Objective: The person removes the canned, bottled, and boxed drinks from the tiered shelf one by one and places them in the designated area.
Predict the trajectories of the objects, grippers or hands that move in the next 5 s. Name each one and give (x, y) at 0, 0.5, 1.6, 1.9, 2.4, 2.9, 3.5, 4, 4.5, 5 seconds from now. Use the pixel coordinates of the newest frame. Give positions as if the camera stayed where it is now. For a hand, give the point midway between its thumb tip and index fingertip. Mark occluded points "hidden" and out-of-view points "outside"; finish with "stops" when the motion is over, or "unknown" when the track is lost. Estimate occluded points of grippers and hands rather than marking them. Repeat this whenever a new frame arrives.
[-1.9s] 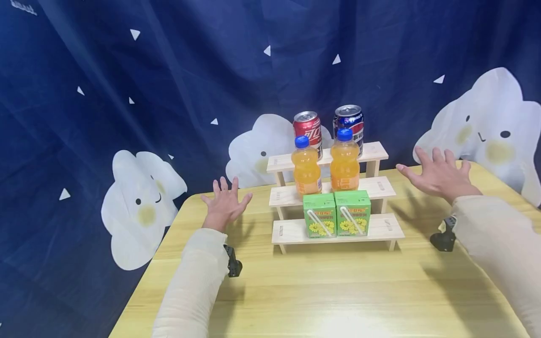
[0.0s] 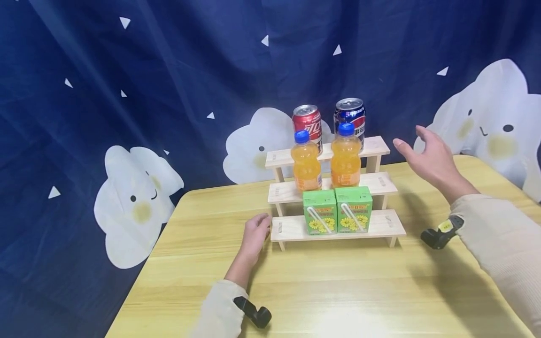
blue Pepsi can: (351, 122) (351, 122) (351, 122) (351, 122) (351, 122) (350, 121) (349, 121) (349, 121) (361, 121) (370, 121)
left hand: (267, 216) (274, 225) (279, 230) stops
right hand: (409, 130) (400, 127) (370, 120) (366, 118) (361, 114) (356, 114) (349, 118) (350, 120) (360, 118) (370, 118)

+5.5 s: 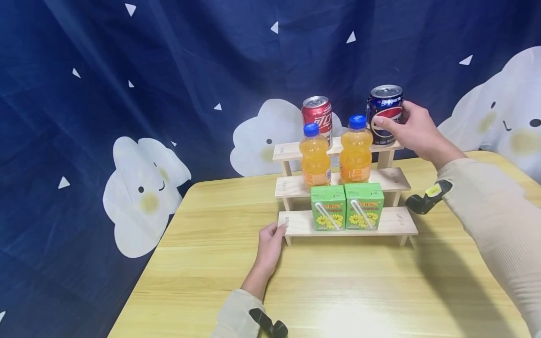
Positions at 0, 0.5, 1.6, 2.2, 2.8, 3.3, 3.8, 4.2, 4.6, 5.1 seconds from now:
blue Pepsi can: (385, 115) (387, 113) (430, 117) (446, 150) (452, 168) (452, 174) stops
right hand: (384, 111) (388, 110) (427, 116) (444, 150) (455, 164) (456, 170) (458, 172) (459, 172) (464, 160) (475, 128)

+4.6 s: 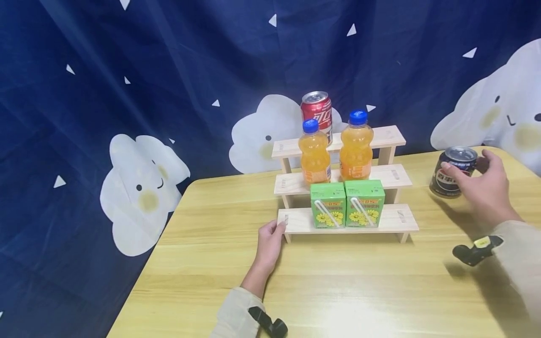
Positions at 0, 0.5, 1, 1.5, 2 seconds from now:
right hand: (467, 156) (479, 123) (433, 94) (371, 72) (335, 61)

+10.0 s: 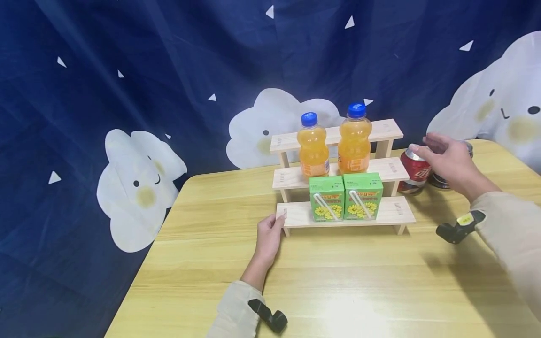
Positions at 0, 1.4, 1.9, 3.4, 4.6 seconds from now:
orange soda bottle with blue cap: (354, 141) (354, 141) (355, 140) (388, 142) (474, 172)
right hand: (421, 138) (362, 121) (351, 122) (383, 127) (479, 152)

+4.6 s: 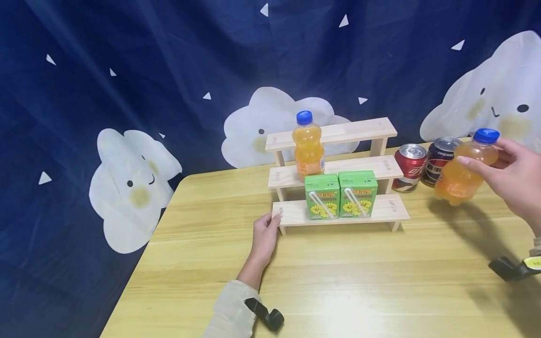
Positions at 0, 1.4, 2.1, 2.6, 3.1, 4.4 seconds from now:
orange soda bottle with blue cap: (466, 169) (474, 176) stops
right hand: (470, 150) (476, 161) (492, 130) (470, 127) (422, 132) (325, 134)

